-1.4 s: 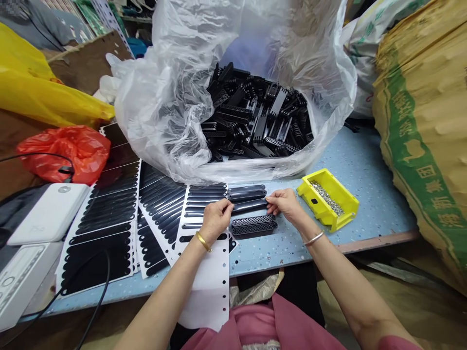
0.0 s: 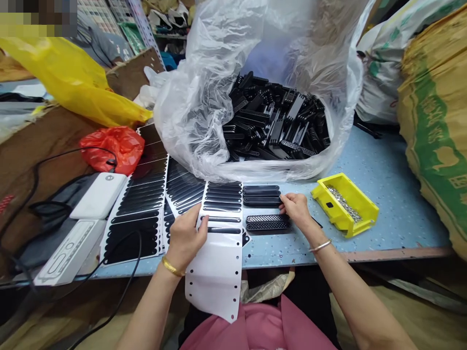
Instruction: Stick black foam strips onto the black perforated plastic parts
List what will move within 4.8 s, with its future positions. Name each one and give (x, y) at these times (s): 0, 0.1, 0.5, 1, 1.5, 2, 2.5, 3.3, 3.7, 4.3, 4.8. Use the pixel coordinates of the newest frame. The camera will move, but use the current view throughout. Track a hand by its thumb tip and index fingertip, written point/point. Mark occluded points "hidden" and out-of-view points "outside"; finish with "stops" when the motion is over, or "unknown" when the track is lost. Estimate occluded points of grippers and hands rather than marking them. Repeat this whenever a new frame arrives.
white backing sheet of black strips: (217, 247) (218, 248) (222, 250) (222, 253) (229, 252) (228, 258) (224, 254) (200, 250) (197, 243) stops
black foam strip: (222, 230) (220, 231) (222, 231) (219, 233) (227, 247) (219, 256) (217, 256) (263, 228) (272, 236) (271, 228) (272, 216)
black foam strip: (222, 219) (221, 219) (224, 220) (223, 221) (228, 233) (226, 238) (223, 237) (195, 229) stops
left hand: (207, 216)/(206, 206) (195, 221)/(192, 213) (202, 235)/(200, 220) (187, 272)/(180, 270) (206, 263)/(201, 262) (205, 272)/(208, 271) (208, 270)/(214, 269) (172, 263)/(168, 256) (246, 228)/(246, 237) (257, 218)/(250, 223) (252, 212)/(251, 219)
right hand: (278, 194)/(280, 206) (282, 193)/(282, 206) (267, 235)/(264, 234) (226, 245)/(225, 245) (220, 275)/(222, 275) (219, 267)/(219, 260) (206, 267)/(206, 270) (285, 229)/(282, 225) (298, 239)/(297, 239) (295, 233)/(293, 223) (296, 217)/(299, 220)

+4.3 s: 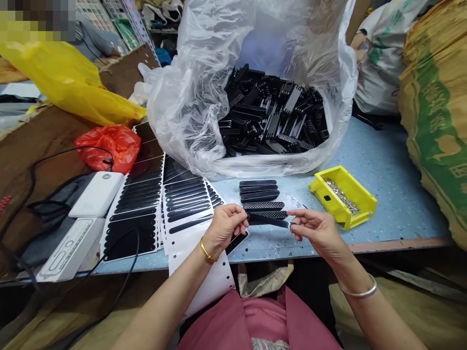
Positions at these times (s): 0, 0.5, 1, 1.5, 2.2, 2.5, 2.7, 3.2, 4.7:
black foam strip: (268, 222) (269, 209) (263, 206) stops
left hand: (252, 212)/(246, 217) (247, 207)/(247, 213) (240, 208)/(245, 204) (243, 209)/(247, 203) (240, 208)/(246, 205) (243, 203)/(246, 208) (243, 204)/(245, 208) (243, 204)/(247, 201) (243, 204)/(248, 205)
right hand: (290, 226)/(288, 216) (292, 210)/(295, 213) (282, 205)/(287, 208) (280, 204)/(285, 206) (279, 203)/(285, 206) (279, 202)/(285, 205) (279, 202)/(284, 205) (278, 201)/(284, 205) (281, 198)/(283, 202)

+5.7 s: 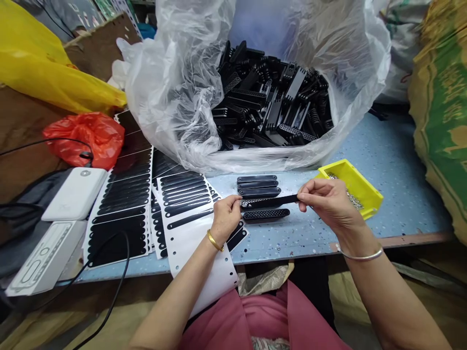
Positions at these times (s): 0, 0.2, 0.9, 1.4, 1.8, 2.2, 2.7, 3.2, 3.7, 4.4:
left hand: (239, 201)/(245, 199) (239, 202)/(245, 202) (239, 202)/(245, 203) (241, 201)/(245, 204) (241, 203)/(246, 202) (245, 207)/(249, 201) stops
right hand: (297, 196)/(306, 199) (285, 197)/(294, 200) (280, 198)/(289, 202) stops

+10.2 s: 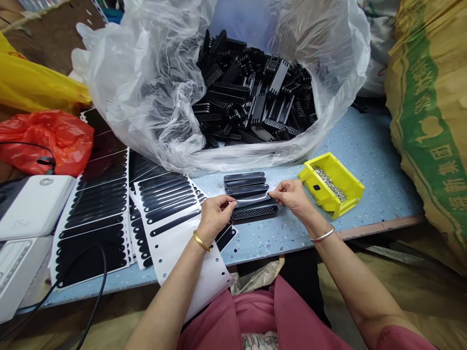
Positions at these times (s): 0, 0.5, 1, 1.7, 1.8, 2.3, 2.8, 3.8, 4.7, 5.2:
white backing sheet of black strips: (178, 241) (178, 241) (178, 241) (178, 241) (178, 241) (178, 241) (178, 241) (178, 241) (188, 251) (193, 257)
black foam strip: (252, 200) (253, 200) (243, 200) (249, 198) (247, 198) (251, 199) (248, 200) (243, 194) stops
black foam strip: (175, 224) (175, 224) (175, 224) (175, 224) (175, 224) (175, 224) (175, 224) (175, 224) (179, 230) (187, 237)
black perforated plastic part: (252, 204) (252, 204) (252, 204) (252, 204) (252, 204) (252, 204) (249, 203) (243, 197) stops
left hand: (236, 202)/(237, 205) (236, 202)/(237, 204) (235, 202)/(238, 205) (245, 207)/(250, 198) (242, 209)/(249, 199) (239, 196)/(228, 199) (238, 197)/(226, 197) (188, 228)/(184, 221) (158, 243)/(163, 245) (168, 255)/(170, 258)
right hand: (268, 192)/(275, 196) (266, 190)/(274, 197) (244, 195)/(258, 203) (251, 196)/(266, 198) (252, 195)/(266, 197) (264, 189)/(270, 193) (258, 195)/(266, 201) (272, 212)/(273, 218) (216, 262)/(220, 267) (182, 252)/(183, 241)

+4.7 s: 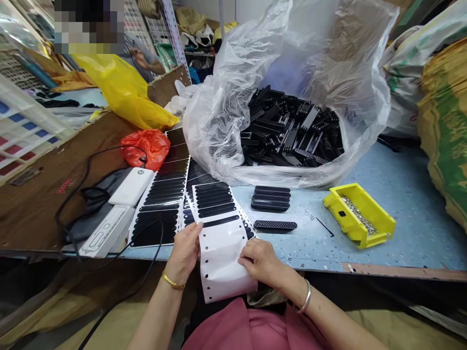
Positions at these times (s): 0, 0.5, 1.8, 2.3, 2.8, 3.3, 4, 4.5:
white backing sheet of black strips: (222, 241) (227, 245) (213, 233) stops
black foam strip: (220, 221) (222, 228) (309, 225) (294, 237) (288, 230) (291, 226) (278, 222) (274, 220)
left hand: (208, 224)/(207, 230) (213, 235)/(212, 240) (222, 224)/(218, 223) (267, 231)/(262, 236) (267, 228)/(263, 233) (267, 228)/(263, 233) (257, 231)/(258, 218) (258, 231)/(261, 221)
right hand: (241, 259)/(244, 265) (218, 240)/(219, 233) (325, 234)/(322, 231) (317, 251)/(313, 247) (299, 237)/(303, 238) (316, 223)/(312, 223) (298, 226)/(303, 226) (291, 225)/(296, 226)

